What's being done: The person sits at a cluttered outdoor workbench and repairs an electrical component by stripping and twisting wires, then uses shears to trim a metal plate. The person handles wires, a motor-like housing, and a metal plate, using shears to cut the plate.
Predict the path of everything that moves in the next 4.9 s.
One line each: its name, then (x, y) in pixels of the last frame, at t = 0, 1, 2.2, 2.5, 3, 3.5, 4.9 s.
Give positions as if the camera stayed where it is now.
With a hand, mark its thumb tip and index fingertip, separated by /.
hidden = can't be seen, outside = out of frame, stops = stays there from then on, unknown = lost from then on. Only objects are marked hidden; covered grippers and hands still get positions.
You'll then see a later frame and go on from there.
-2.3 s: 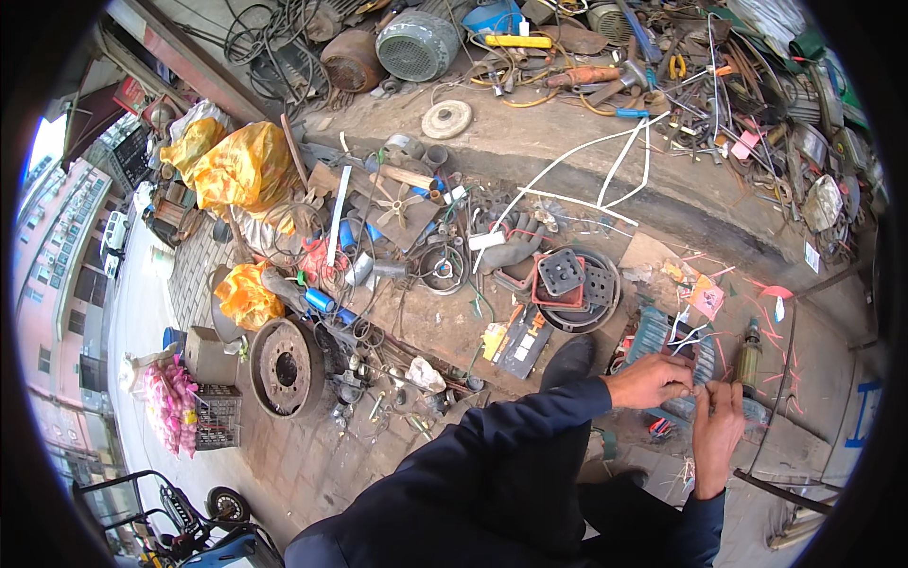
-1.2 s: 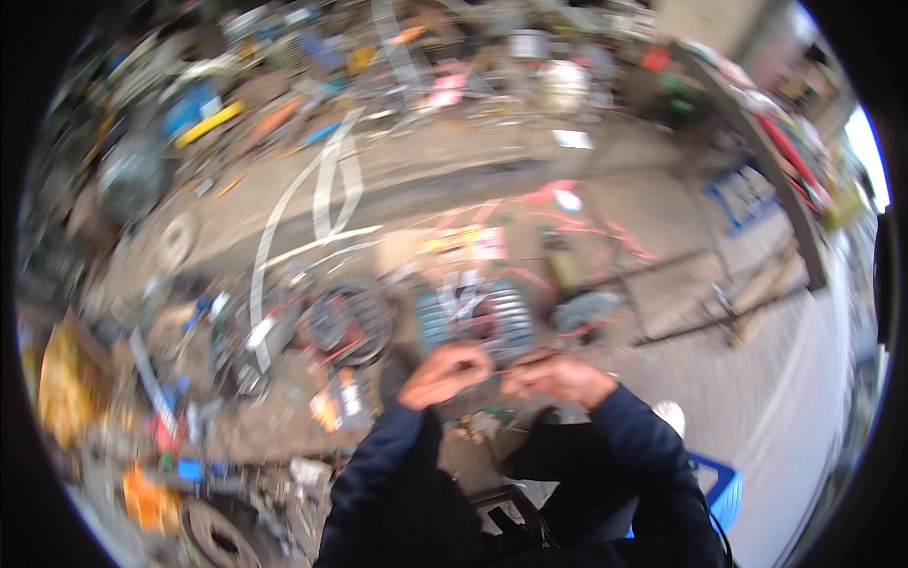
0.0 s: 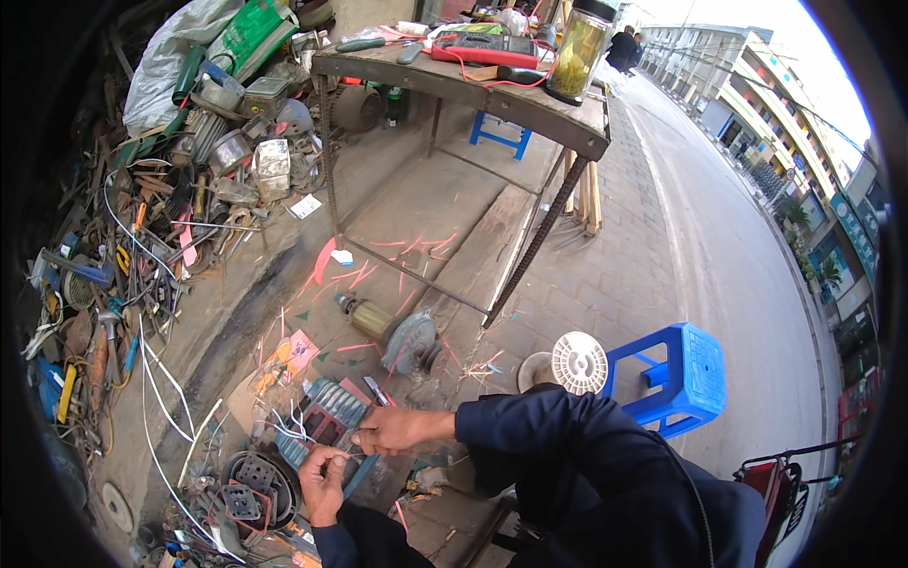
bundle of red wires with white sleeves: (349, 449) (360, 433) (358, 462) (358, 459) (351, 434) (361, 427) (355, 439)
left hand: (341, 456)/(344, 459) (347, 452)/(347, 449) (345, 456)/(345, 457) (343, 452)/(342, 453) (351, 449)/(351, 447) (352, 442)/(353, 441) (349, 440)/(349, 438)
right hand: (355, 438)/(371, 450) (370, 433)/(375, 436) (382, 463)/(382, 466) (381, 459)/(375, 460) (364, 436)/(367, 446) (374, 432)/(375, 433) (370, 435)/(377, 448)

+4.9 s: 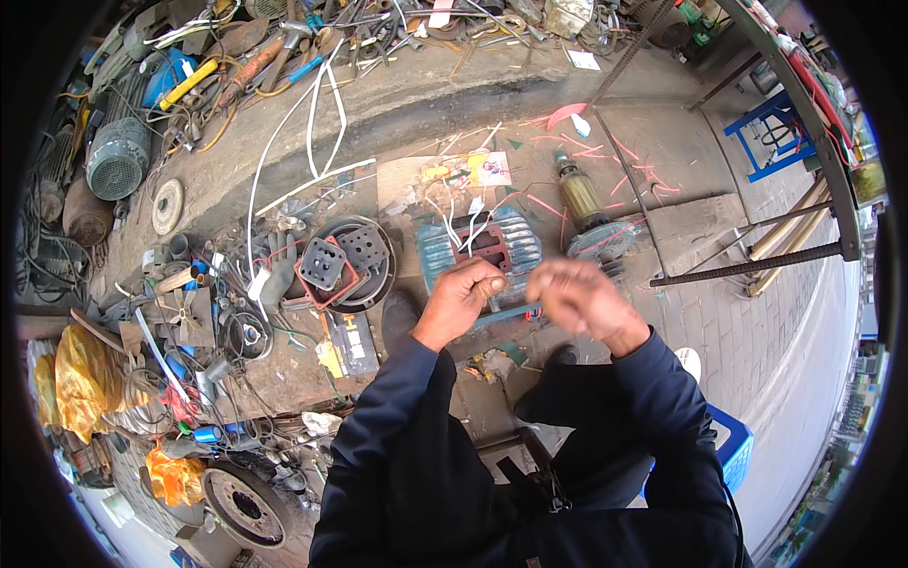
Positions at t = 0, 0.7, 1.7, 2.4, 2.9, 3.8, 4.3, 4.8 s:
bundle of red wires with white sleeves: (516, 288) (520, 293) (530, 211) (564, 288) (575, 327) (552, 217) (552, 219) (555, 232)
left hand: (504, 283)/(504, 282) (481, 280)/(485, 276) (480, 266)/(467, 239) (490, 243)/(493, 253) (566, 298)/(559, 301) unknown
right hand: (543, 297)/(537, 312) (531, 287)/(507, 324) (473, 211)/(476, 211) (685, 321)/(657, 359) (533, 253)/(525, 245) (490, 252)/(485, 244) (490, 255)/(487, 245) (489, 266)/(487, 241)

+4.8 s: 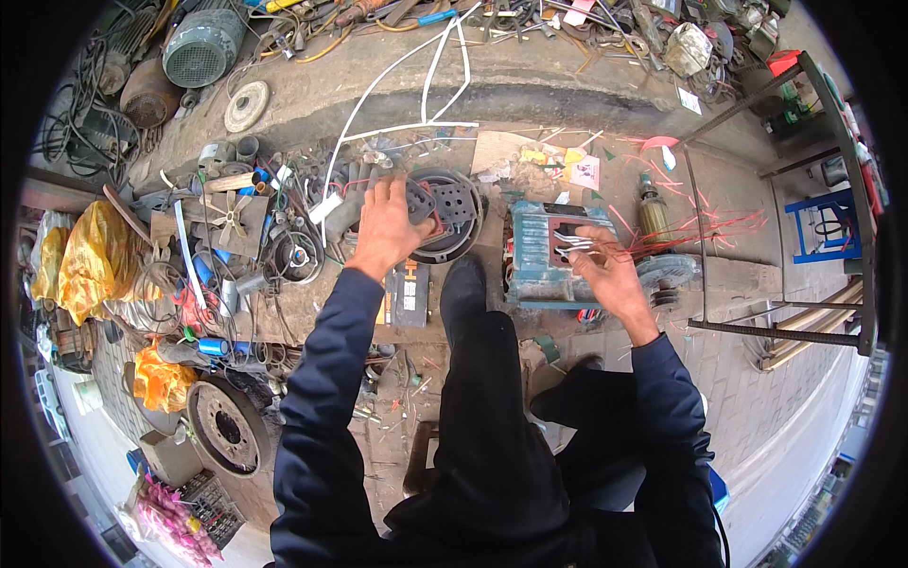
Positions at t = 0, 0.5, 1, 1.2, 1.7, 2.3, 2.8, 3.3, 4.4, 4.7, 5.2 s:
dark grey square terminal box cover: (414, 202) (415, 206) (421, 208) (424, 209) (406, 291) stops
red square terminal box frame: (426, 223) (426, 223) (426, 223) (426, 223) (426, 223) (408, 216) (410, 211) (408, 216) (395, 218) (393, 218) (341, 228)
green terminal block with brass studs: hidden hidden hidden hidden (411, 213) (411, 213) (411, 213) (411, 213) (409, 218) (409, 216) (428, 194)
left hand: (425, 217)/(401, 176) (403, 207)/(392, 184) (410, 204)/(400, 191) (412, 201)/(410, 194) (390, 288)/(386, 283) (383, 232)/(376, 230) (387, 213)/(381, 214) (383, 224)/(377, 222) (392, 232)/(383, 229) (391, 232)/(385, 232) (341, 248)/(336, 249)
right hand: (573, 258)/(576, 234) (574, 259)/(576, 237) (575, 259)/(577, 237) (574, 259)/(576, 240) (575, 258)/(576, 237) (575, 257)/(576, 240) (561, 268)/(560, 310) (499, 271)/(502, 273) (417, 233)/(420, 214) (417, 230)/(422, 211) (432, 202)/(443, 189)

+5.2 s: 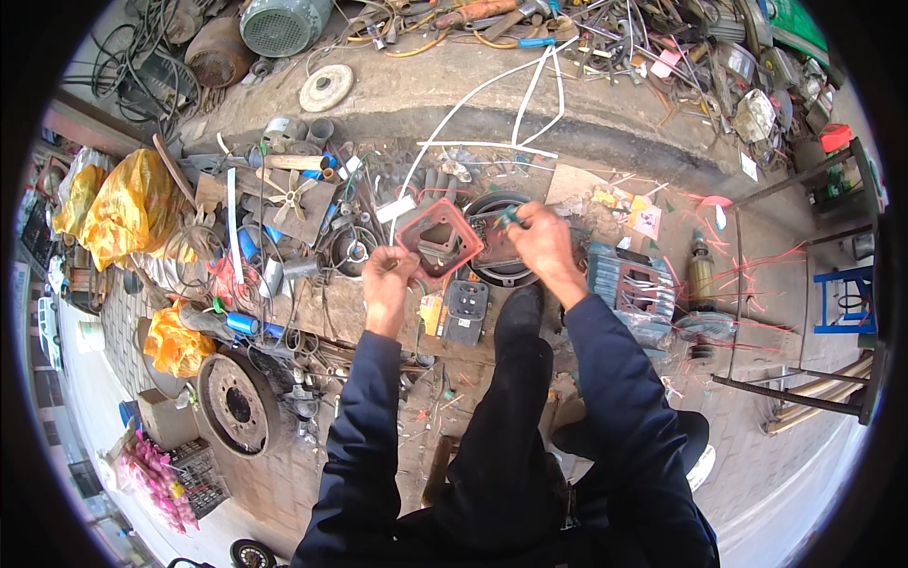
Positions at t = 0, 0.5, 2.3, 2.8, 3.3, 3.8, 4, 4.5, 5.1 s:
bundle of red wires with white sleeves: (695, 298) (695, 298) (747, 322) (726, 300) (713, 297) stops
red square terminal box frame: (438, 239) (493, 245) (768, 334) (728, 315) (667, 300) (671, 298) (660, 291) (648, 299) (647, 293)
green terminal block with brass studs: (509, 217) (496, 222) (492, 238) stops
left hand: (413, 254)/(408, 254) (418, 256)/(414, 253) (727, 319)/(732, 314) (675, 297)/(686, 288) (603, 304)/(629, 275) (623, 276)/(622, 258) (613, 269)/(619, 253) (607, 254)/(611, 247) (608, 248)/(610, 243)
right hand: (511, 226)/(522, 215) (493, 246)/(496, 228) (739, 343)/(725, 337) (695, 317)/(674, 332) (635, 299)/(616, 315) (625, 296)/(603, 316) (628, 311)/(610, 319) (631, 301)/(618, 302) (627, 314)/(616, 318)

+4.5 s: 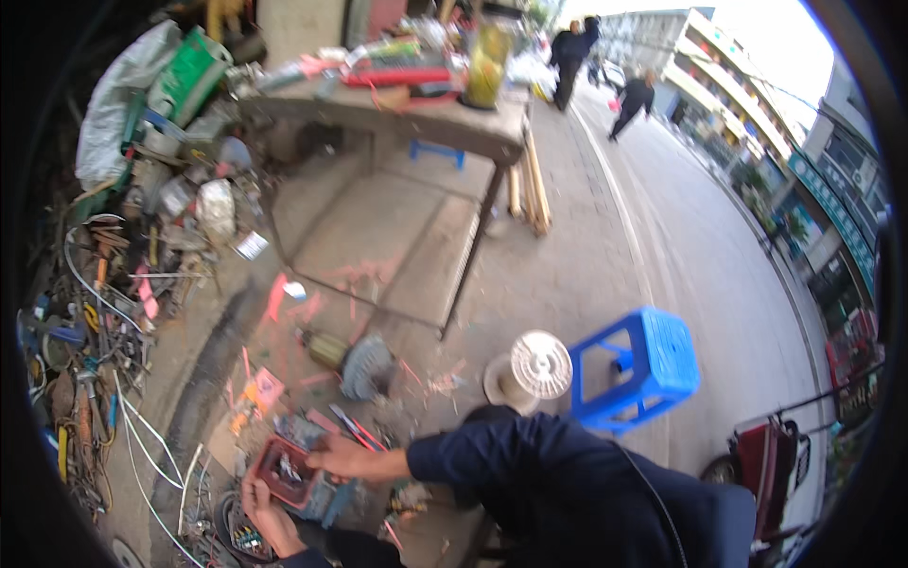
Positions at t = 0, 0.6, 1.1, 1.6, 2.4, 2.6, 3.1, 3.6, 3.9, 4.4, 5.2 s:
bundle of red wires with white sleeves: (291, 466) (291, 466) (291, 466) (304, 400) (295, 404) (267, 410) (274, 440) stops
red square terminal box frame: (288, 471) (292, 462) (288, 441) (285, 441) (385, 350) (401, 428) (393, 405) (384, 415) stops
grey perforated square plate: (246, 510) (246, 510) (246, 510) (246, 510) (246, 510) (246, 510) (246, 505) (246, 501) (218, 491) outside (204, 499)
left hand: (257, 478)/(257, 465) (255, 471)/(257, 459) (300, 471)/(276, 463) (307, 461)/(292, 454) (315, 467)/(292, 448) (307, 456)/(294, 451) (256, 504)/(233, 499) (250, 506)/(225, 500) (212, 498)/(197, 492) outside/(232, 563) (209, 496)/(200, 491)
right hand: (307, 461)/(313, 463) (321, 464)/(325, 473) (313, 444)/(315, 450) (306, 437)/(312, 459) (392, 374)/(399, 379) (418, 442)/(426, 443) (401, 415)/(405, 427) (386, 445)/(392, 453) (384, 462)/(389, 468) (368, 446)/(366, 451) (346, 38)/(354, 41)

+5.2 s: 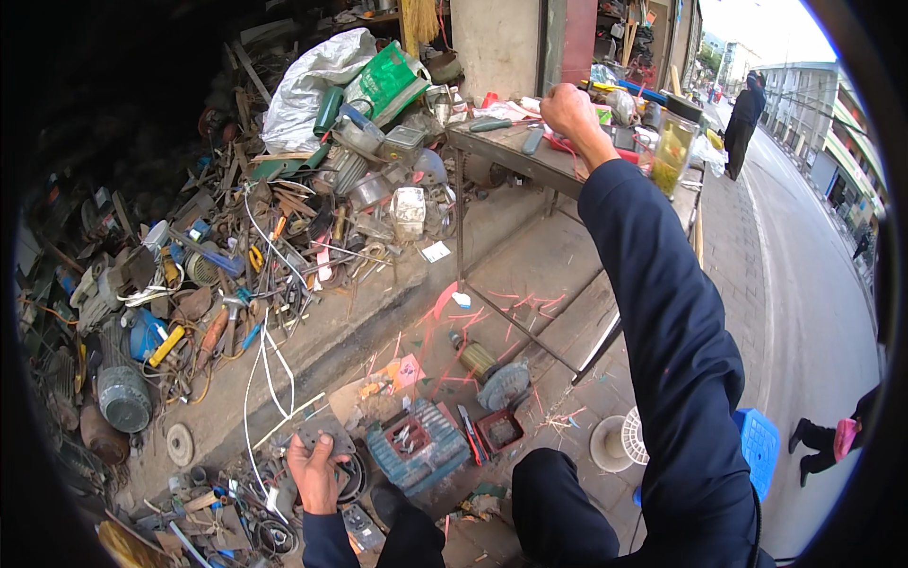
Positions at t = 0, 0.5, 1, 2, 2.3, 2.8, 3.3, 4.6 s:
grey perforated square plate: (324, 437) (325, 420) (332, 409) (334, 415) (339, 415) (340, 413) (343, 412) (353, 423)
grey-handled shears: (532, 139) hidden hidden hidden (575, 170) (583, 175) (592, 181) hidden
left hand: (326, 437)/(320, 431) (328, 422)/(324, 415) (332, 413)/(331, 408) (332, 417)/(332, 409) (337, 413)/(333, 413) (340, 414)/(337, 410) (343, 413)/(339, 411) (340, 428)/(346, 419)
right hand: (548, 101)/(554, 103) (526, 129)/(529, 123) (524, 135)/(524, 128) (516, 153)/(518, 147) (525, 167)/(531, 154) (529, 161)/(529, 155) (540, 177)/(528, 162) (437, 299)/(444, 271)

